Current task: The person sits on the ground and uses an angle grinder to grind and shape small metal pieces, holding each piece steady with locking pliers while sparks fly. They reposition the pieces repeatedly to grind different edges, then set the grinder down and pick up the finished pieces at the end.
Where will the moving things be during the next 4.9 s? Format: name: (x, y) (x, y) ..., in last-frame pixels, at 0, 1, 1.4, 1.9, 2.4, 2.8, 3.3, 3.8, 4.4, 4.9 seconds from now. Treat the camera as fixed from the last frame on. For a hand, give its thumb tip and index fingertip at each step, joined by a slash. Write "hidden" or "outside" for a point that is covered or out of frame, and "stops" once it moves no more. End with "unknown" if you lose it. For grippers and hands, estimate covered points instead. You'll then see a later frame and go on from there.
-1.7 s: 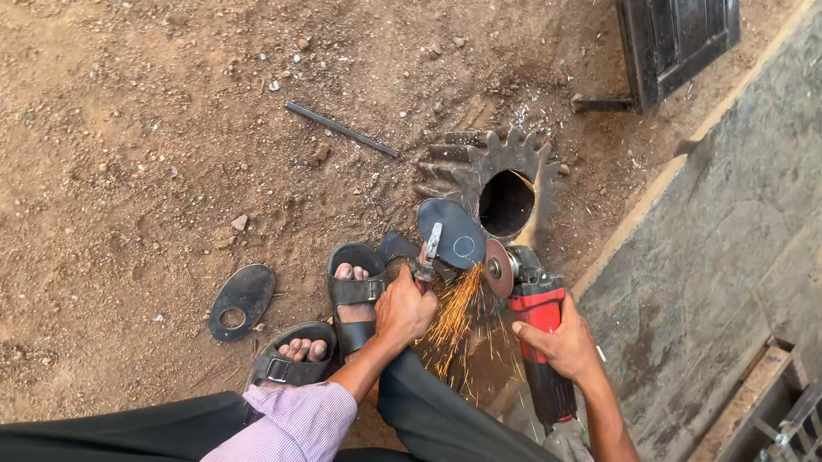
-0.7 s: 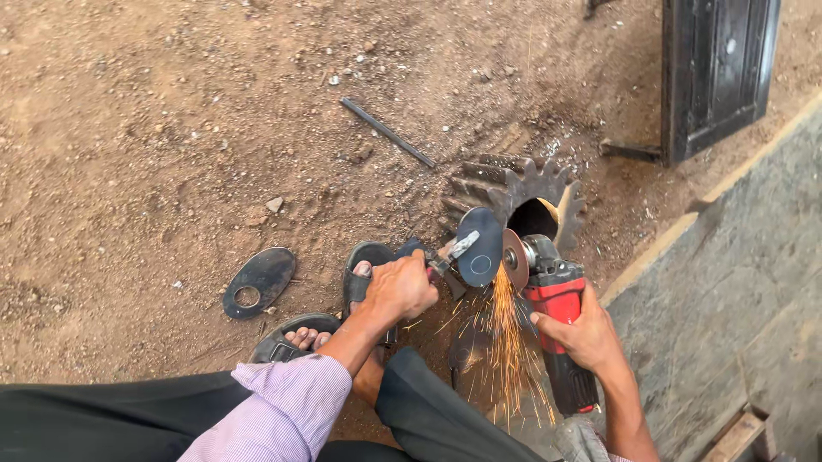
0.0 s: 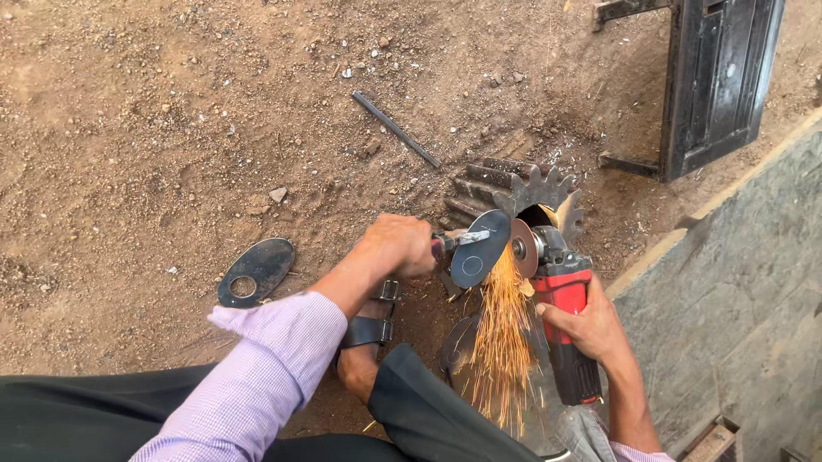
red angle grinder: (563, 299) (580, 274) (559, 308) (534, 352) (514, 366) (523, 368) (542, 365) (544, 370) (555, 376) (546, 336)
red-handled pliers: (447, 241) (451, 213) (445, 240) (448, 265) (448, 271) (443, 273) (416, 278) (409, 206) (440, 206) (454, 215)
oval metal plate with marked circle: (480, 249) (471, 240) (477, 250) (483, 252) (480, 251) (471, 238) (471, 232) (485, 234) (497, 236) (493, 245)
left hand: (430, 251)/(415, 248) (426, 210)/(412, 210) (426, 254)/(411, 248) (440, 288)/(425, 278) (445, 298)/(432, 287) (457, 292)/(440, 282) (406, 308)/(386, 272) (399, 212)/(394, 178) (426, 211)/(417, 186) (442, 207)/(431, 182)
right hand: (541, 308)/(567, 277) (559, 290)/(580, 254) (538, 313)/(556, 284) (515, 353)/(543, 335) (496, 367)/(520, 350) (512, 363)/(541, 345) (536, 360)/(545, 351) (540, 363)/(552, 355) (572, 382)/(555, 346) (513, 347)/(598, 327)

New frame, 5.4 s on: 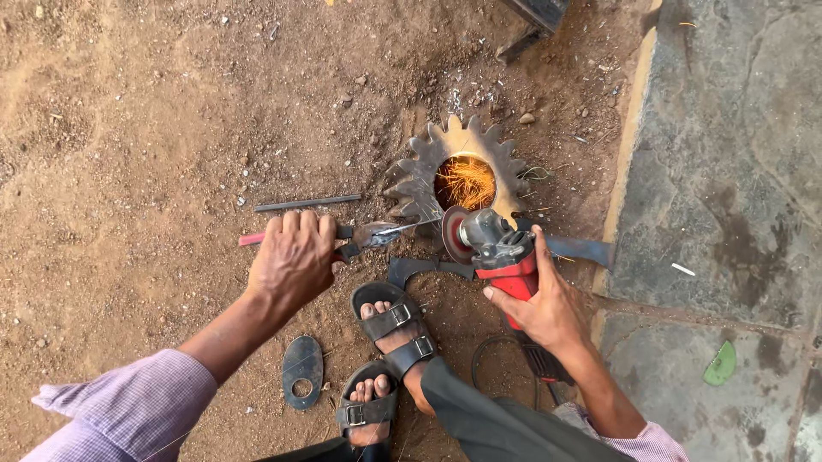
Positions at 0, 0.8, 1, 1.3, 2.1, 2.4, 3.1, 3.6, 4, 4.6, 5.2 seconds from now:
red angle grinder: (510, 276) (504, 278) (501, 276) (500, 278) (511, 272) (507, 275) (500, 273) (516, 269) (508, 270) (501, 280) (530, 285)
red-handled pliers: (352, 237) (347, 234) (344, 234) (345, 232) (347, 236) (344, 243) (343, 241) (342, 241) (340, 242) (327, 271) (346, 260)
oval metal plate with marked circle: (408, 227) (408, 216) (405, 217) (405, 216) (405, 225) (405, 222) (403, 218) (400, 221) (399, 222) (389, 244) (400, 221)
left hand: (336, 247)/(310, 234) (329, 243)/(305, 236) (327, 245)/(304, 235) (325, 241)/(303, 230) (332, 241)/(304, 234) (325, 251)/(309, 252) (319, 251)/(308, 248) (336, 249)/(307, 248) (334, 248)/(307, 249) (310, 289)/(294, 274) (331, 270)/(325, 274)
right hand: (487, 293)/(543, 223) (489, 266)/(488, 243) (486, 263)/(479, 247) (479, 267)/(485, 241) (485, 275)/(511, 219) (492, 270)/(495, 244) (491, 267)/(486, 251) (499, 274)/(507, 242) (497, 267)/(495, 245) (502, 278)/(487, 263) (531, 279)/(520, 263)

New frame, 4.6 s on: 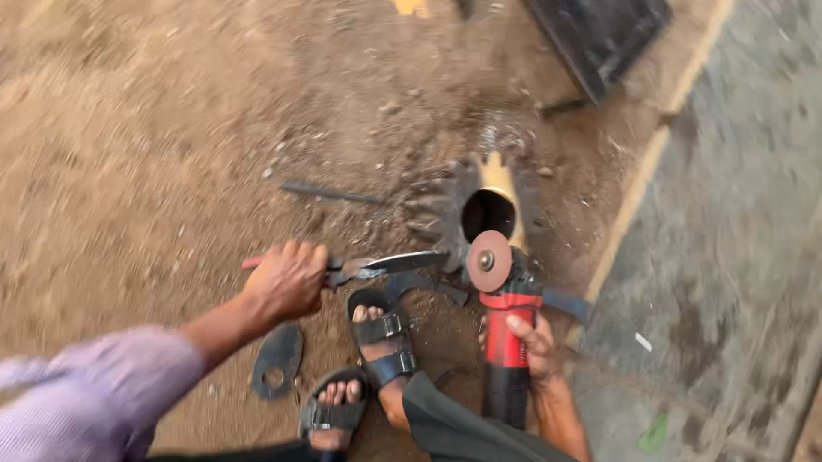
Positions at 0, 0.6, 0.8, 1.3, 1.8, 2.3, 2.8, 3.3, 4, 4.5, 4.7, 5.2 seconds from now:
red angle grinder: (509, 321) (531, 331) (534, 324) (527, 307) (528, 294) (539, 291) (548, 276) (554, 273) (538, 314) (535, 323) (542, 327) (523, 321)
red-handled pliers: (342, 271) (359, 264) (378, 268) (384, 264) (388, 261) (391, 249) (393, 240) (396, 239) (389, 234) (399, 233) (406, 236) (403, 243)
oval metal plate with marked circle: (408, 261) (419, 240) (438, 243) (446, 240) (447, 237) (449, 236) (451, 234) (455, 236) (451, 238) (456, 242) (461, 248) (445, 253)
left hand: (321, 284)/(309, 266) (344, 271)/(335, 272) (364, 274)/(354, 277) (373, 272)/(361, 269) (383, 271)/(362, 274) (378, 252)/(357, 261) (385, 238)/(358, 252) (383, 243)/(360, 243) (368, 235)/(347, 223) (377, 231)/(360, 216) (386, 234)/(369, 215) (380, 236)/(367, 222)
right hand: (513, 320)/(496, 301) (536, 326)/(523, 308) (534, 315)/(524, 298) (521, 295)/(514, 283) (522, 286)/(516, 271) (527, 279)/(522, 264) (531, 272)/(528, 254) (533, 274)/(537, 246) (526, 303)/(526, 279) (518, 314)/(534, 286) (521, 326)/(582, 282) (498, 336)/(565, 281)

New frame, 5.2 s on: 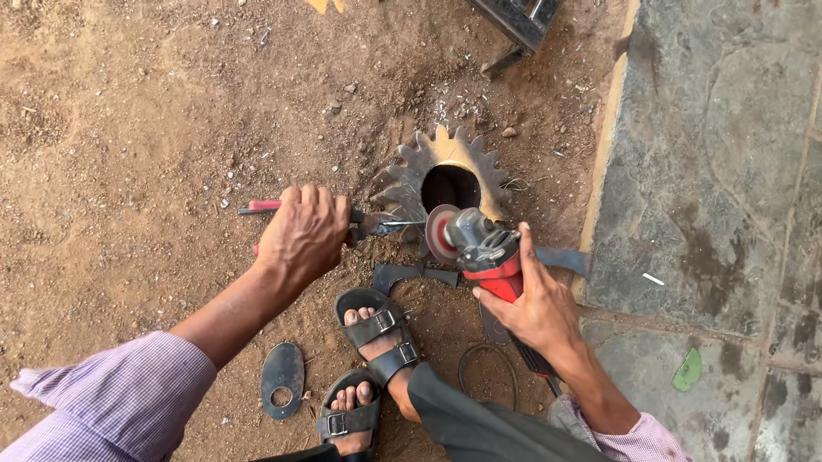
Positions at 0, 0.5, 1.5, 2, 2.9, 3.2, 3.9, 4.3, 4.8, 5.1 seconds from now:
red angle grinder: (498, 272) (504, 272) (505, 272) (502, 260) (530, 280) (534, 282) (544, 291) (546, 294) (546, 296) (545, 286)
red-handled pliers: (361, 223) (350, 222) (355, 219) (366, 216) (357, 234) (372, 246) (378, 261) (360, 250) (343, 244) (357, 215)
oval metal plate with marked circle: (406, 223) (404, 217) (413, 210) (407, 213) (408, 201) (417, 203) (431, 206) (407, 191) (400, 198) (422, 201)
left hand: (334, 221)/(318, 210) (328, 228)/(308, 212) (336, 225)/(309, 216) (352, 216)/(320, 209) (354, 242)/(334, 264) (376, 266)/(372, 261) (376, 294)/(375, 298) (362, 277)/(356, 268) (334, 264)/(316, 271) (322, 217)/(311, 223)
right hand: (477, 294)/(531, 220) (481, 283)/(535, 216) (482, 267)/(503, 230) (485, 282)/(535, 203) (509, 281)/(558, 230) (513, 283)/(556, 238) (525, 286)/(564, 245) (527, 289)/(571, 249) (526, 289)/(564, 250) (521, 292)/(585, 240)

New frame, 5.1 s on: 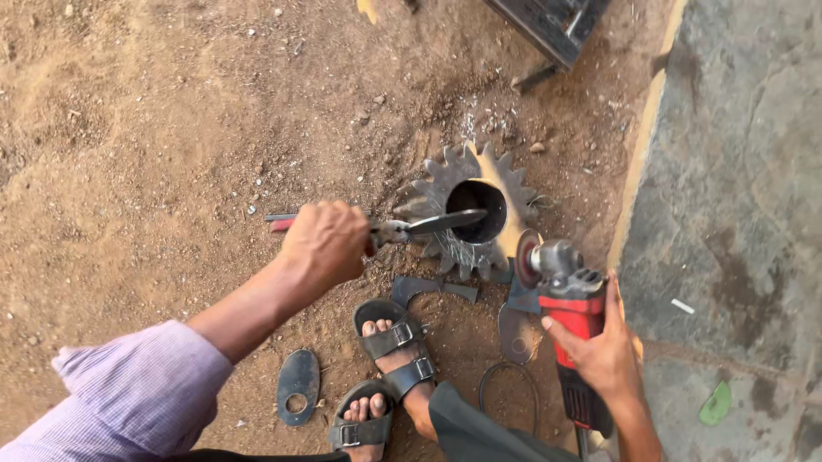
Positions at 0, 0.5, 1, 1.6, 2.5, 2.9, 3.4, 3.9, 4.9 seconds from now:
red angle grinder: (572, 316) (503, 290) (526, 286) (536, 296) (530, 304) (533, 302) (525, 293) (503, 287) (536, 276)
red-handled pliers: (380, 232) (400, 240) (384, 243) (378, 243) (375, 242) (374, 243) (383, 245) stops
oval metal plate with marked circle: (447, 221) (426, 238) (431, 239) (438, 236) (439, 233) (437, 235) (430, 241) (421, 245) (434, 235)
left hand: (345, 233)/(333, 239) (361, 237)/(350, 228) (351, 244)/(335, 235) (343, 243)/(327, 234) (353, 252)/(323, 240) (355, 256)/(324, 240) (356, 249)/(331, 242) (353, 243)/(334, 247) (347, 249)/(327, 244)
right hand: (546, 321)/(617, 270) (497, 324)/(529, 243) (511, 314)/(559, 233) (516, 309)/(572, 241) (525, 296)/(514, 280) (514, 304)/(548, 254) (506, 317)/(563, 236) (499, 323)/(534, 230) (519, 302)/(570, 222)

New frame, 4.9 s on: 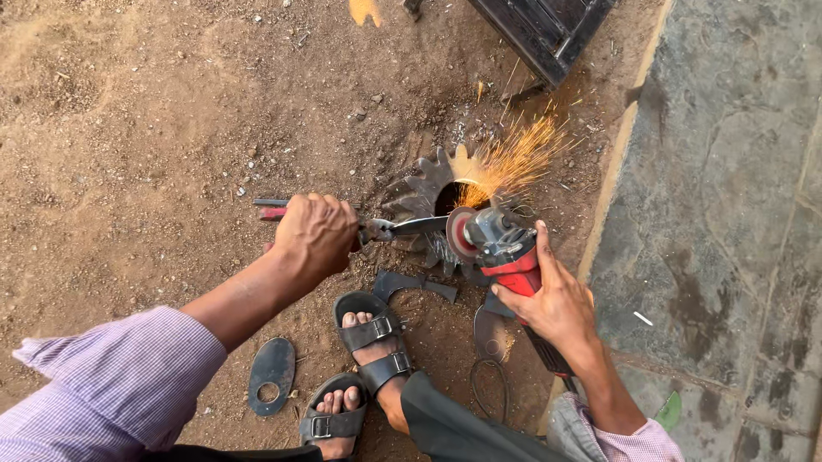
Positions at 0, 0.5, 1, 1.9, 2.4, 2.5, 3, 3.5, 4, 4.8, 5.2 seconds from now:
red angle grinder: (514, 268) (517, 283) (513, 291) (513, 288) (505, 273) (505, 271) (503, 275) (491, 260) (512, 258) (520, 283) (518, 275)
red-handled pliers: (370, 230) (373, 230) (371, 228) (370, 226) (378, 225) (382, 224) (391, 214) (401, 214) (383, 221) (347, 228) (357, 251)
oval metal plate with marked circle: (420, 225) (426, 227) (428, 224) (428, 221) (419, 225) (421, 225) (423, 215) (414, 216) (420, 220) (409, 208) (419, 223)
left hand: (336, 231)/(317, 225) (336, 223)/(318, 222) (334, 218)/(318, 223) (333, 217)/(316, 223) (343, 214)/(324, 224) (348, 214)/(328, 223) (353, 211)/(335, 215) (361, 216)/(349, 203) (344, 214)/(326, 212) (329, 238)/(306, 248) (350, 258)/(328, 280)
right hand: (496, 292)/(547, 219) (498, 287)/(541, 231) (506, 285)/(505, 268) (496, 285)/(511, 256) (490, 296)/(542, 220) (491, 298)/(541, 219) (489, 303)/(536, 221) (487, 297)/(515, 211) (498, 284)/(542, 202) (502, 285)/(531, 239) (508, 268)/(509, 249)

